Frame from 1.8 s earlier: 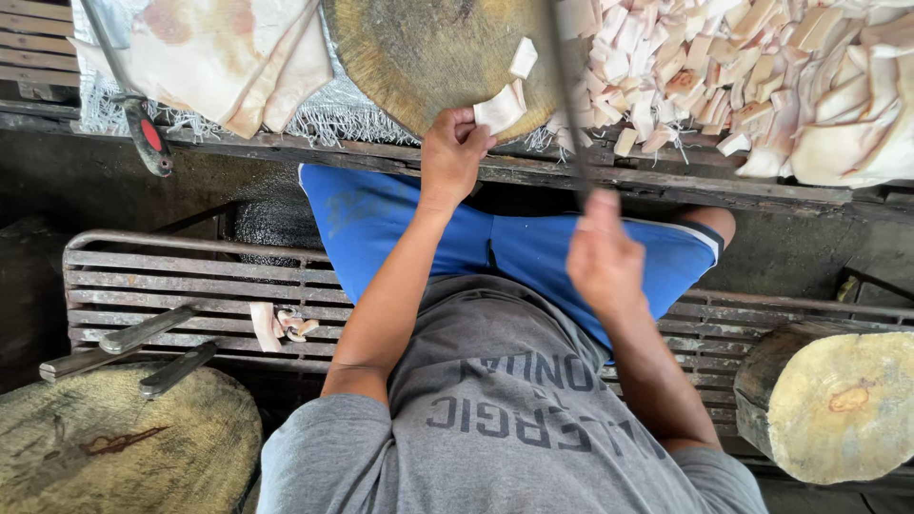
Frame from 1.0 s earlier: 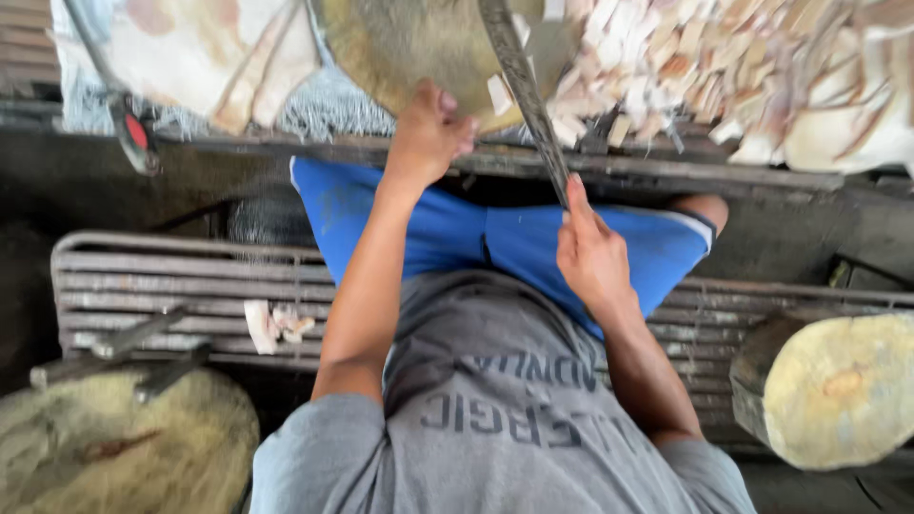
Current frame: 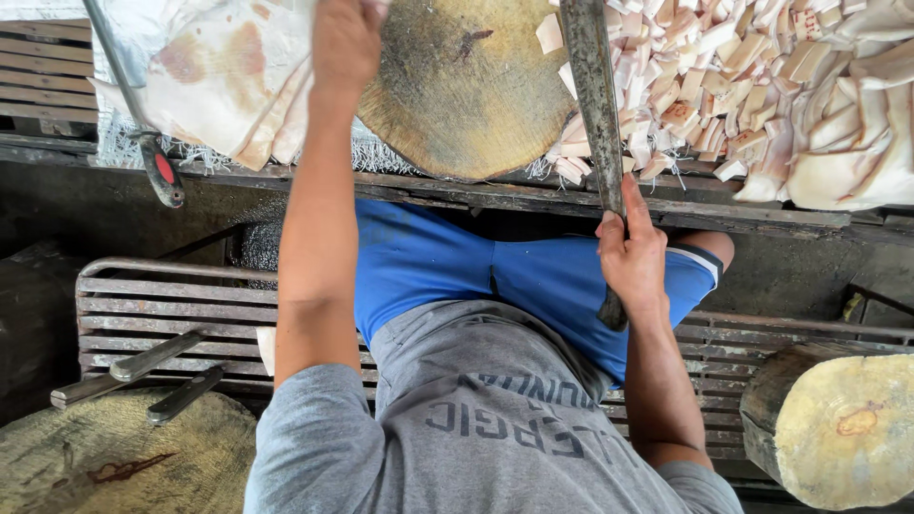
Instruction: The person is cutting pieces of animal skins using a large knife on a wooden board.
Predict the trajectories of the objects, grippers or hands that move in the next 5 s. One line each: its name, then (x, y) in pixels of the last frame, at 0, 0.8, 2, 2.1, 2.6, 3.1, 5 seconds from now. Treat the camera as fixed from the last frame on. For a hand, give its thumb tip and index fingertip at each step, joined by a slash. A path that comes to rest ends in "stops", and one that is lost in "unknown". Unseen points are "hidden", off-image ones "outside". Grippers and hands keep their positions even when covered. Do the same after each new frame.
large machete-like knife: (597, 107) (515, 118) (530, 122) (594, 72) (711, 58) (488, 69) (591, 64)
short white strip of skin: hidden (500, 146) (537, 114) hidden hidden hidden hidden
right hand: (614, 217)/(631, 174) (579, 244)/(587, 203) (610, 225)/(606, 189) (645, 176)/(647, 139) (698, 139)/(731, 79) (510, 160)/(520, 108) (607, 136)/(613, 87)

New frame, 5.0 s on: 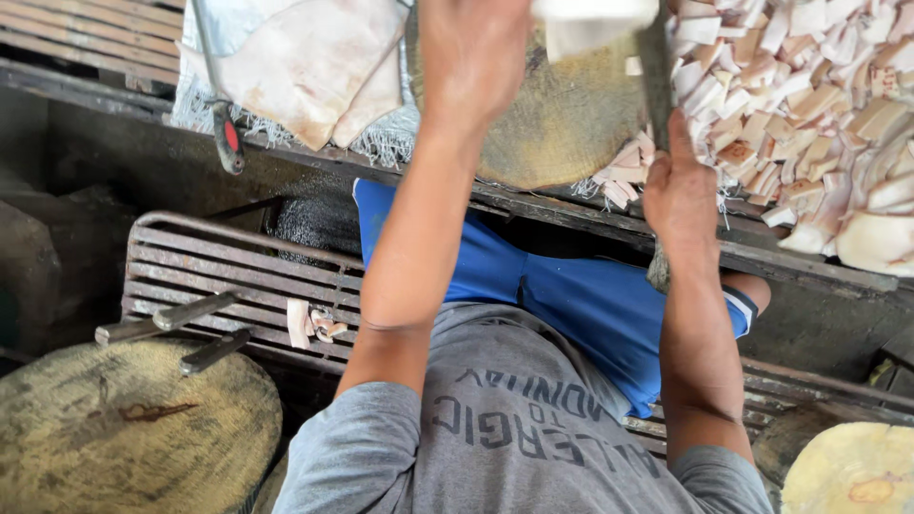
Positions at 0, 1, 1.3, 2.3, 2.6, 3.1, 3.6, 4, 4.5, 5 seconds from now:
large machete-like knife: (657, 86) (564, 151) (594, 155) (573, 156) (584, 162) (569, 141) (856, 314) (564, 169) (558, 158) (705, 190)
large pale slab of animal skin: hidden (533, 160) (527, 162) (505, 181) (498, 184) (509, 178) (505, 191) (503, 205) (508, 205) (574, 154)
right hand: (660, 157)/(674, 111) (606, 275)/(617, 237) (629, 273)/(654, 231) (603, 270)/(617, 231) (620, 262)/(640, 222) (602, 264)/(612, 221) (694, 290)/(737, 285) (615, 283)/(623, 240) (610, 275)/(623, 234) (677, 279)/(716, 241)

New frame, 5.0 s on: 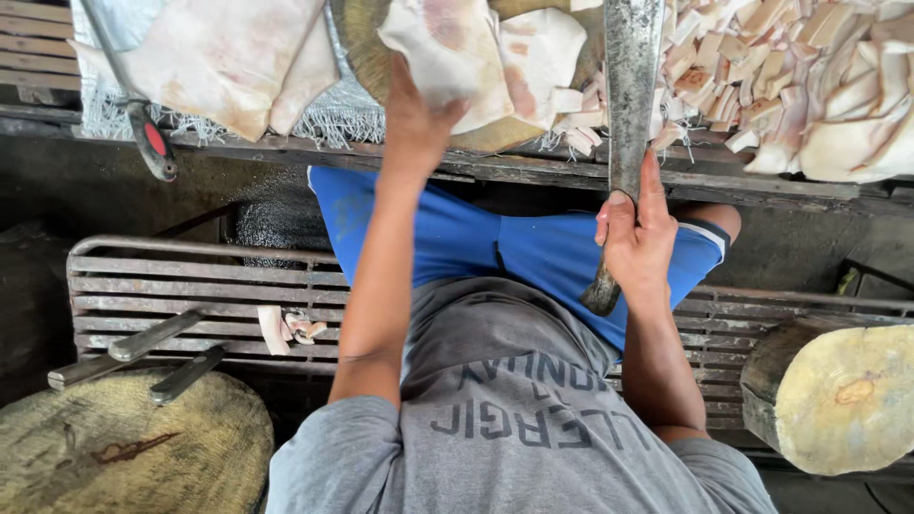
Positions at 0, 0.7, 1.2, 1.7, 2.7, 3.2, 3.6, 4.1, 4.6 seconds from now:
large machete-like knife: (630, 100) (651, 99) (595, 87) (635, 89) (661, 88) (618, 54) (633, 78) (591, 76) (633, 95)
large pale slab of animal skin: (450, 57) (470, 39) (470, 39) (470, 39) (470, 39) (470, 39) (470, 39) (492, 40) (569, 47)
triangular skin piece with a brown patch: (543, 63) (543, 63) (543, 63) (543, 63) (548, 69) outside outside hidden hidden
left hand: (470, 101)/(416, 33) (491, 33)/(492, 26) unknown
right hand: (618, 202)/(649, 153) (622, 215)/(655, 173) (587, 207)/(613, 162) (607, 207)/(642, 162) (624, 209)/(658, 166) (635, 172)/(653, 123) (635, 185)/(659, 143) (599, 188)/(619, 144) (624, 209)/(650, 164)

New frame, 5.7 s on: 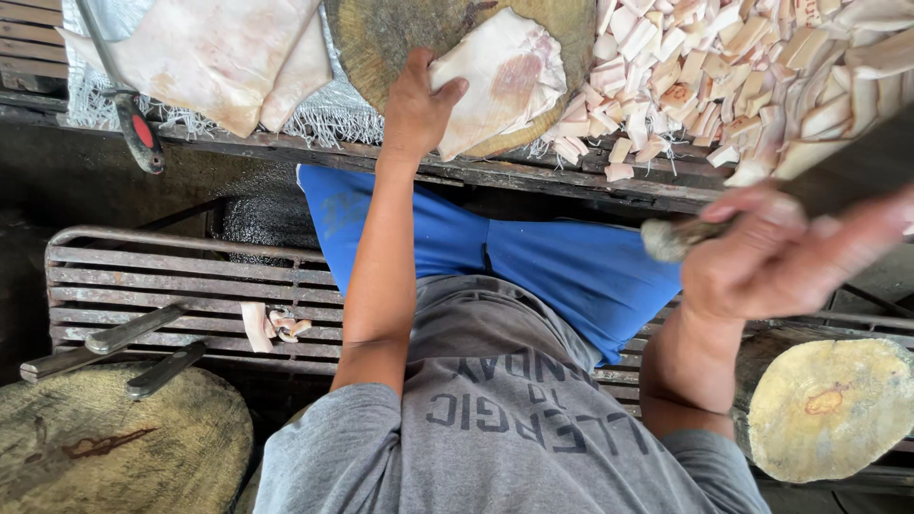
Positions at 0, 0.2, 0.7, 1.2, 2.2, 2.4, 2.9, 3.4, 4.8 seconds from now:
large machete-like knife: (850, 171) (549, 69) (571, 77) (531, 82) (510, 94) (560, 85) (512, 92) (569, 87) (520, 95)
large pale slab of animal skin: (497, 80) (499, 82) (474, 85) (460, 99) (465, 102) (473, 93) (464, 103) (475, 90) (427, 95)
left hand: (463, 79)/(434, 58) (465, 72)/(438, 56) (444, 61)/(425, 57) (428, 64)/(416, 53) (450, 102)/(425, 78) (449, 98)/(425, 76) (451, 108)/(436, 82) (451, 92)/(439, 82) (408, 95)/(389, 56)
right hand: (723, 193)/(790, 165) (597, 189)/(613, 136) (592, 187)/(608, 142) (571, 201)/(582, 151) (549, 205)/(555, 152) (592, 204)/(612, 157) (560, 204)/(564, 156) (597, 194)/(619, 147) (571, 220)/(580, 171)

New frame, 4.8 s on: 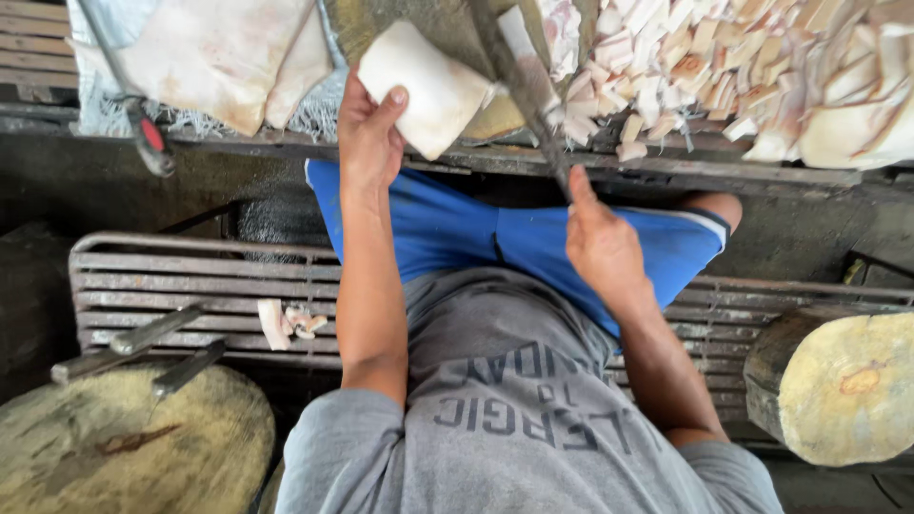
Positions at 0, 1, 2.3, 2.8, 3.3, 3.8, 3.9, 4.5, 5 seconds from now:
large machete-like knife: (517, 86) (432, 73) (224, 65) (656, 48) (434, 200) (832, 99) (559, 97) (814, 95) (403, 120)
honing steel with red and black handle: (114, 64) (114, 64) (122, 122) (488, 156) (576, 148) (648, 182) (569, 136) (588, 176) (564, 123)
large pale slab of animal skin: (423, 89) (461, 88) stops
left hand: (403, 90)/(384, 51) (352, 75)/(348, 71) (161, 165)/(156, 185) (410, 262)/(407, 255) (481, 274)/(477, 287) (528, 257)/(526, 251) (508, 226)/(503, 225) (468, 284)/(466, 277) (492, 215)/(477, 236)
right hand: (573, 211)/(580, 161) (475, 178)/(462, 141) (295, 161)/(288, 159) (569, 118)/(566, 121) (589, 218)/(589, 203) (702, 185)/(678, 202) (593, 229)/(597, 242) (750, 188)/(738, 204) (546, 229)/(555, 225)

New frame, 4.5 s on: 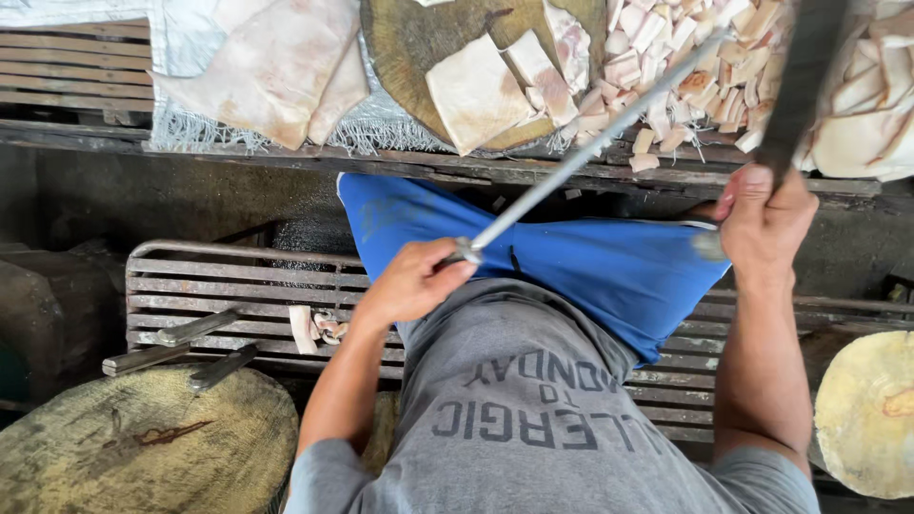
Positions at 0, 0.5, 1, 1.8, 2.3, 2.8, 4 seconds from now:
large machete-like knife: (800, 79) (414, 122) (823, 69) (830, 73) (409, 124) (809, 58) (572, 79)
honing steel with red and black handle: (578, 160) (555, 114) (594, 126) (516, 122) (527, 87) (559, 117) (349, 36)
left hand: (468, 265)/(468, 261) (492, 202)/(479, 224) (504, 221)/(507, 225) (453, 231)/(455, 237) (485, 180)/(478, 202) (486, 225)/(488, 227) (364, 81)/(355, 92)
right hand: (745, 172)/(737, 191) (548, 221)/(557, 217) (734, 123)/(714, 141) (758, 143)/(744, 161) (545, 213)/(552, 207) (728, 128)/(713, 147) (574, 193)/(563, 206)

